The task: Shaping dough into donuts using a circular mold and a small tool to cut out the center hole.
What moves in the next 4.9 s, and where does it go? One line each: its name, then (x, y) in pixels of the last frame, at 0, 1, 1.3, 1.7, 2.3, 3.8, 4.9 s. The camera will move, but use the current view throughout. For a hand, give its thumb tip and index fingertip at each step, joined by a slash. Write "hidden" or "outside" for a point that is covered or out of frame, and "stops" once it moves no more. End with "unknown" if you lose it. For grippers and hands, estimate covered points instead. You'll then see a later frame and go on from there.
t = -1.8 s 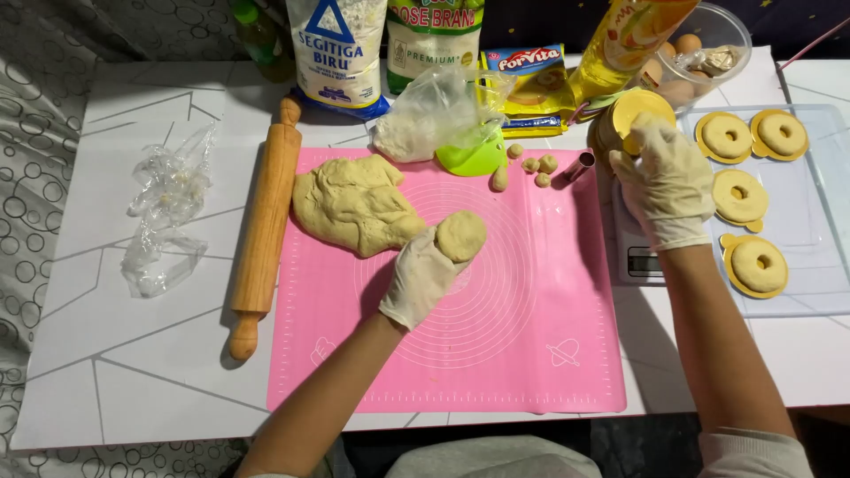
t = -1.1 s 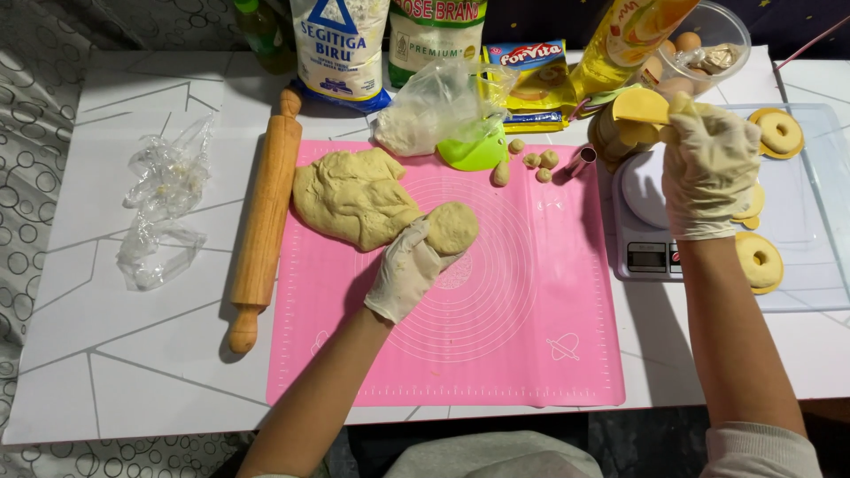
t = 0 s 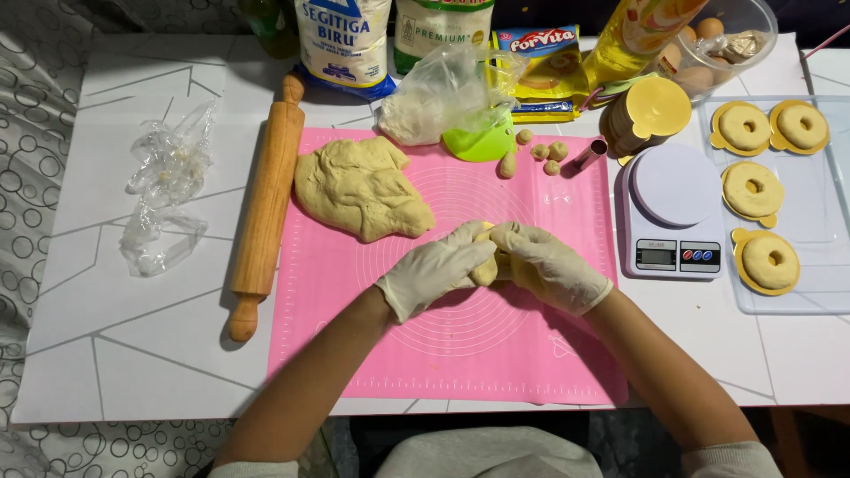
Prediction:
round piece of donut dough: (483, 258) (479, 253) (476, 250) (478, 248) (478, 248) (496, 243) (510, 181)
round gold cardboard base with tab: (493, 263) (478, 258) (476, 255) (477, 252) (477, 252) (494, 248) (507, 186)
left hand: (480, 258)/(471, 218) (470, 273)/(454, 207) (478, 272)/(460, 209) (472, 272)/(451, 209) (476, 279)/(454, 209) (477, 261)/(447, 202) (443, 192)/(466, 231)
right hand: (488, 231)/(479, 240) (481, 240)/(474, 224) (479, 240)/(475, 222) (505, 236)/(498, 219) (501, 221)/(483, 201) (515, 229)/(500, 210) (535, 181)/(526, 157)

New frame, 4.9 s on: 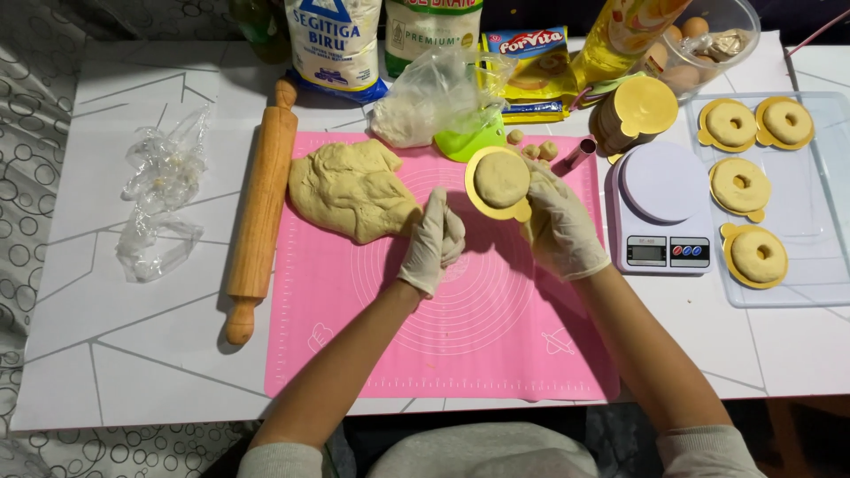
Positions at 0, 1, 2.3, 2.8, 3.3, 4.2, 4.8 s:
round piece of donut dough: (501, 179) (469, 203) (474, 221) (477, 228) (482, 258) (457, 203) (466, 204)
round gold cardboard base with tab: (498, 185) (467, 206) (472, 226) (476, 235) (480, 266) (456, 207) (463, 206)
left hand: (436, 191)/(459, 229) (415, 184)/(455, 182) (455, 240)/(451, 196) (462, 237)/(457, 207) (461, 229)/(459, 209) (430, 201)/(442, 189) (449, 233)/(438, 204)
right hand: (525, 179)/(516, 156) (517, 203)/(487, 203) (505, 195)/(484, 206) (495, 223)/(477, 192) (497, 225)/(489, 212) (510, 205)/(482, 179) (493, 217)/(466, 223)

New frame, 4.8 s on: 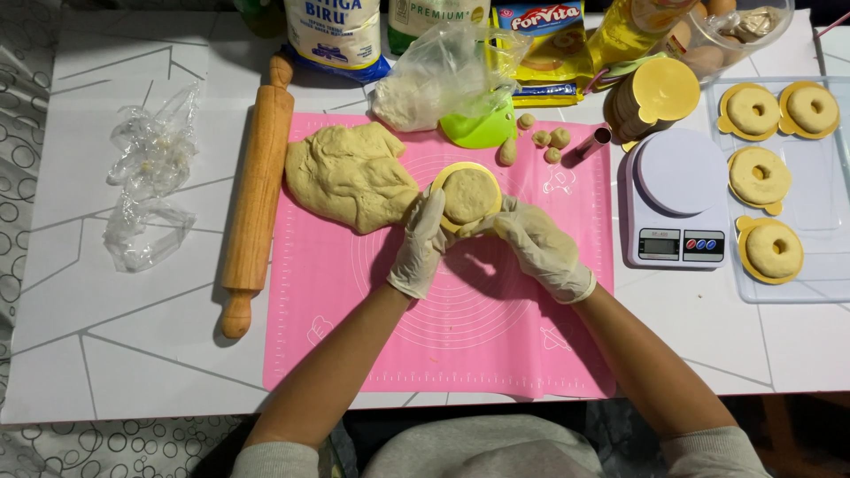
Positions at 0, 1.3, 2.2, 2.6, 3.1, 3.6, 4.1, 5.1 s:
round piece of donut dough: (469, 197) (480, 217) (474, 211) (471, 213) (471, 216) (457, 230) (444, 232) (446, 233)
round gold cardboard base with tab: (466, 199) (477, 222) (474, 216) (471, 217) (471, 220) (457, 234) (444, 236) (446, 235)
small metal tube cutter: (592, 143) (592, 143) (592, 143) (592, 143) (531, 180) (492, 225) (461, 243) (461, 240)
left hand: (451, 227)/(440, 197) (459, 246)/(451, 204) (458, 216)/(449, 183) (436, 201)/(465, 191) (434, 195)/(452, 189) (430, 196)/(464, 203) (430, 197)/(460, 192) (456, 236)/(432, 189)
right hand: (498, 211)/(470, 219) (517, 215)/(485, 176) (534, 193)/(524, 196) (653, 129)/(651, 128) (527, 179)/(538, 177) (489, 230)/(500, 226) (454, 253)/(466, 246) (464, 248)/(467, 232)

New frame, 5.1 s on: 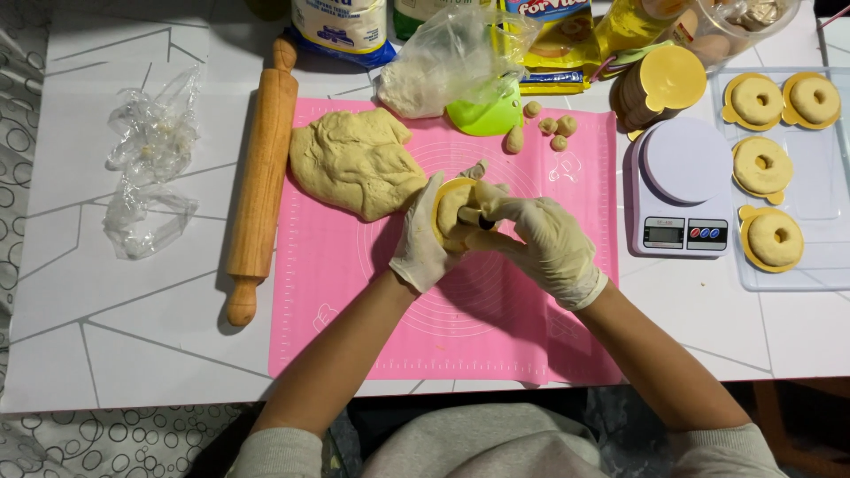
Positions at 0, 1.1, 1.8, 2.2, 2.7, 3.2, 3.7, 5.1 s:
small metal tube cutter: (475, 218) (475, 213) (472, 209) (475, 213) (477, 207) (492, 198) (611, 147) (593, 153)
left hand: (469, 215)/(443, 169) (443, 176)/(467, 162) (447, 169)/(482, 158) (438, 169)/(466, 157) (439, 164)/(474, 152) (428, 167)/(480, 163) (423, 169)/(474, 164) (423, 170)/(471, 164)
right hand: (476, 228)/(479, 212) (485, 231)/(482, 214) (469, 232)/(473, 204) (475, 228)/(473, 195) (475, 220)/(481, 205) (483, 198)/(484, 201) (640, 119)/(610, 141) (611, 139)/(593, 158)

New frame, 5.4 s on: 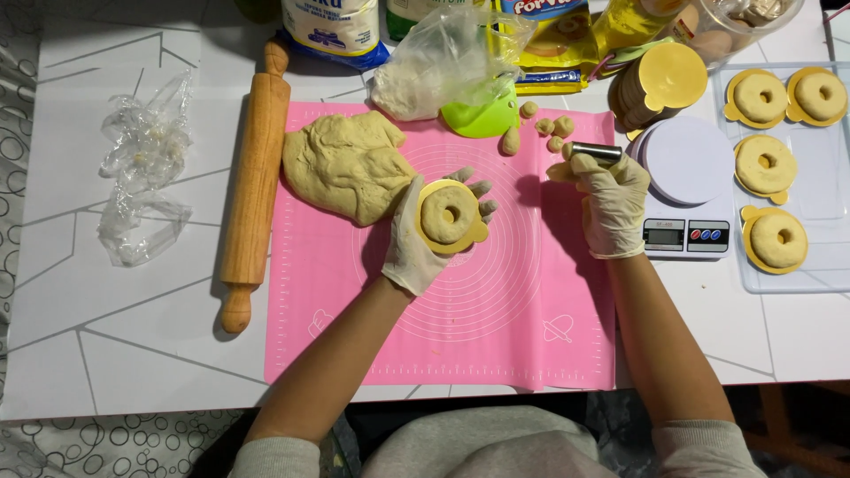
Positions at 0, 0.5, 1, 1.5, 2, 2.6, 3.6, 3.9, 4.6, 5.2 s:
small metal tube cutter: (594, 153) (607, 149) (599, 143) (604, 155) (602, 158) (597, 158) (588, 148) (590, 150) (595, 154) (603, 127)
small dough plug: hidden hidden hidden (587, 153) (593, 152) (569, 157) (556, 156) stops
right hand: (570, 149)/(574, 147) (586, 145)/(590, 148) (619, 134)/(593, 139) (632, 137)/(609, 145) (607, 146)/(588, 149) (580, 144)/(582, 153) (581, 142)/(583, 152) (594, 140)/(588, 155) (558, 148)/(579, 154) (608, 129)/(617, 122)

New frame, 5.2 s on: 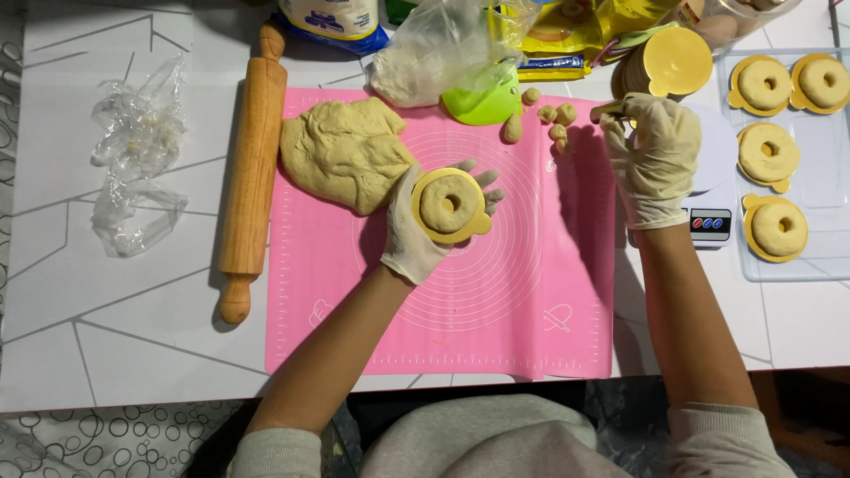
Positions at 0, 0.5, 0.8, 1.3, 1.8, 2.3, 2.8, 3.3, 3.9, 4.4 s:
round piece of donut dough: (449, 203) (452, 204) (452, 209) (468, 235) (466, 227) (455, 213) (457, 212) (455, 213) (449, 207) (450, 206)
round gold cardboard base with tab: (449, 207) (452, 208) (452, 212) (467, 242) (464, 230) (455, 214) (457, 212) (455, 213) stops
small metal tube cutter: (607, 112) (592, 125) stops
left hand: (418, 164)/(472, 164) (425, 170)/(472, 159) (424, 169)/(458, 165) (455, 164)/(478, 184) (427, 170)/(455, 185) (460, 230)/(419, 159) (457, 217)/(429, 169) (459, 222)/(428, 165) (411, 162)/(470, 162) (417, 163)/(472, 164)
right hand: (611, 114)/(620, 107) (606, 122)/(618, 112) (488, 224)/(481, 158) (478, 215)/(472, 175) (477, 221)/(471, 207) (450, 249)/(443, 215) (444, 247)/(446, 214) (446, 243)/(451, 214) (486, 216)/(493, 205) (484, 228)/(478, 227)

